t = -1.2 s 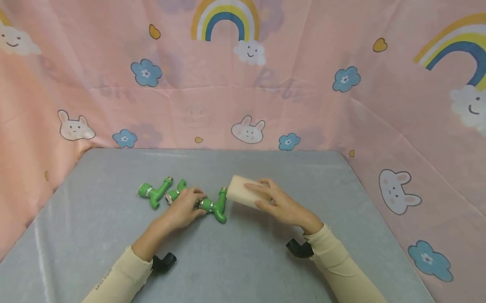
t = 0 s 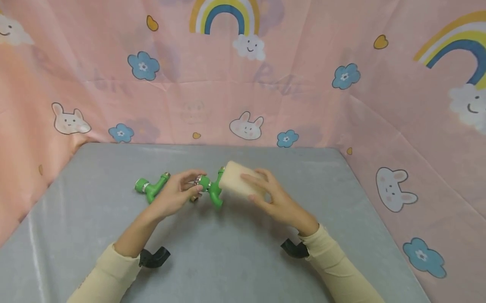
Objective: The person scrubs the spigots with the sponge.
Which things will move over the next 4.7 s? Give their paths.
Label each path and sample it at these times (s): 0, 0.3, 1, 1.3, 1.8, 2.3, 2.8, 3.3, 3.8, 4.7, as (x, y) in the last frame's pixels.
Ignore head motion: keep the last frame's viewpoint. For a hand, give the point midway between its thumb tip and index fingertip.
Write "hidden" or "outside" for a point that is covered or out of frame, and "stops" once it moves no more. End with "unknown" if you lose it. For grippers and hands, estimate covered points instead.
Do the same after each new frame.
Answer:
beige sponge: (241, 181) (230, 190) (246, 179) (255, 174) (241, 183) (249, 178) (258, 175) (240, 186) (246, 182) (241, 186)
green spigot: (211, 187) (209, 184) (216, 193) (216, 194) (216, 197) stops
left hand: (212, 180) (212, 179) (217, 184) (218, 185) (222, 188) (223, 191) (223, 193) (225, 195) stops
right hand: (252, 187) (243, 195) (256, 183) (263, 178) (251, 188) (257, 182) (266, 178) (249, 189) (254, 185) (249, 188)

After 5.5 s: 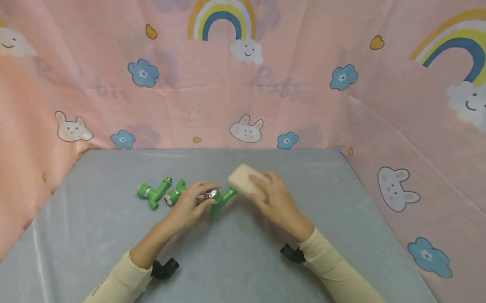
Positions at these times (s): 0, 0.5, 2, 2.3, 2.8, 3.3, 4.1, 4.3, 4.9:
beige sponge: (248, 183) (241, 188) (251, 178) (237, 187) (245, 181) (251, 175) (251, 176) (255, 172) (242, 179)
left hand: (225, 193) (222, 192) (219, 188) (215, 183) (216, 187) (217, 189) (221, 191) (222, 193) (226, 192)
right hand: (256, 185) (249, 192) (258, 181) (248, 189) (253, 185) (259, 179) (259, 179) (263, 176) (251, 182)

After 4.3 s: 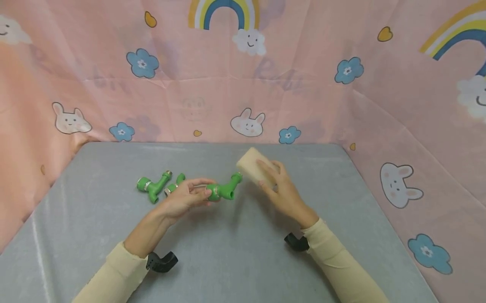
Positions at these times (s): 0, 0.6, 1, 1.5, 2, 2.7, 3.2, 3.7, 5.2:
beige sponge: (257, 167) (243, 174) (253, 173) (240, 172) (241, 175) (259, 167) (239, 177) (247, 173) (248, 174)
green spigot: (222, 191) (220, 186) (221, 186) (217, 183) (214, 179) (212, 173) (216, 182) (209, 172) (209, 172)
left hand: (223, 188) (227, 187) (227, 189) (225, 187) (222, 185) (218, 182) (224, 187) (215, 180) (216, 177)
right hand: (264, 171) (253, 178) (261, 175) (251, 178) (249, 182) (265, 172) (250, 183) (257, 179) (259, 180)

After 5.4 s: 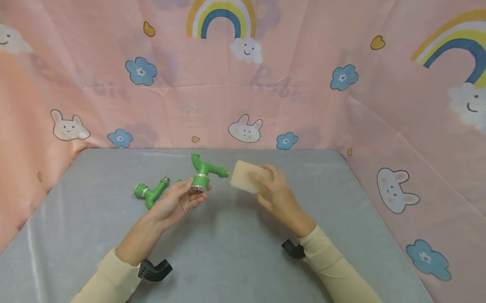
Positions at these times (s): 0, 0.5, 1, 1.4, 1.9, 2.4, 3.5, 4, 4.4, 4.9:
beige sponge: (251, 178) (236, 181) (247, 173) (236, 184) (248, 173) (243, 179) (243, 180) (236, 187) (244, 182) (257, 176)
green spigot: (203, 173) (210, 183) (215, 185) (216, 198) (208, 183) (207, 177) (210, 194) (212, 197) (212, 193) (212, 192)
left hand: (209, 180) (218, 188) (219, 191) (222, 195) (215, 189) (211, 182) (216, 187) (222, 194) (220, 194) (218, 191)
right hand: (260, 183) (249, 186) (256, 179) (245, 191) (255, 181) (252, 184) (252, 186) (244, 192) (251, 187) (261, 180)

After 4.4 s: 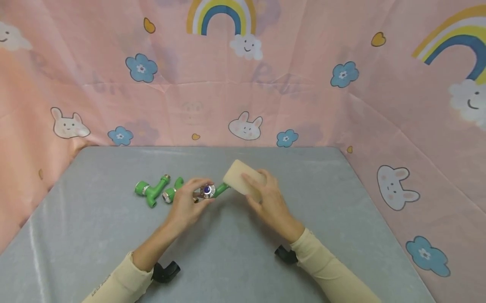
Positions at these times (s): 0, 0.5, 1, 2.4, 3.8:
beige sponge: (245, 179) (257, 174) (237, 186) (242, 188) (250, 178)
right hand: (251, 185) (262, 178) (246, 189) (250, 190) (258, 183)

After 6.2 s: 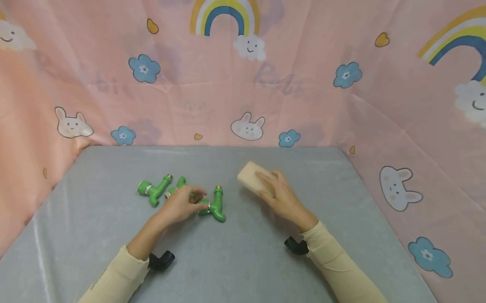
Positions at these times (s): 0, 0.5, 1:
left hand: (215, 199) (210, 191) (208, 189)

